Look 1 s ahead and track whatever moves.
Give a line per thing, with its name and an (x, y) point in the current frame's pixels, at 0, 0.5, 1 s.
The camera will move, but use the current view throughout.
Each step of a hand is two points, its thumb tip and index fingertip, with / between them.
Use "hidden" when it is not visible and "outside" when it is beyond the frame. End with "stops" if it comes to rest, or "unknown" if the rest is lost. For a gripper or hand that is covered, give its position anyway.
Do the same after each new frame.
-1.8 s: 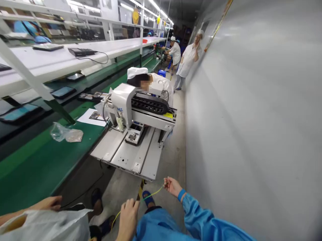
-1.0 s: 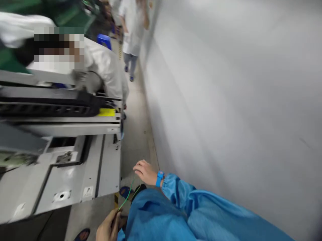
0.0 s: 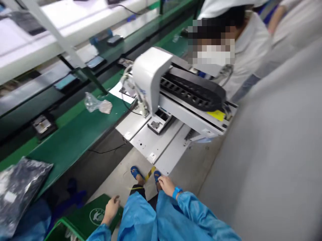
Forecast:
thin yellow-green wire: (137, 188) (104, 194) (74, 199)
right hand: (159, 180)/(156, 182) (137, 173)/(134, 174) (119, 170)/(116, 172)

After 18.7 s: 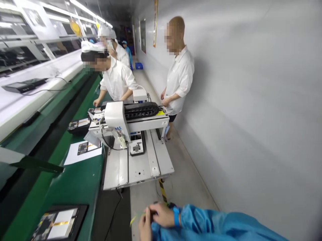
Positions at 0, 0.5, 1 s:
thin yellow-green wire: (135, 218) (172, 173) (195, 147)

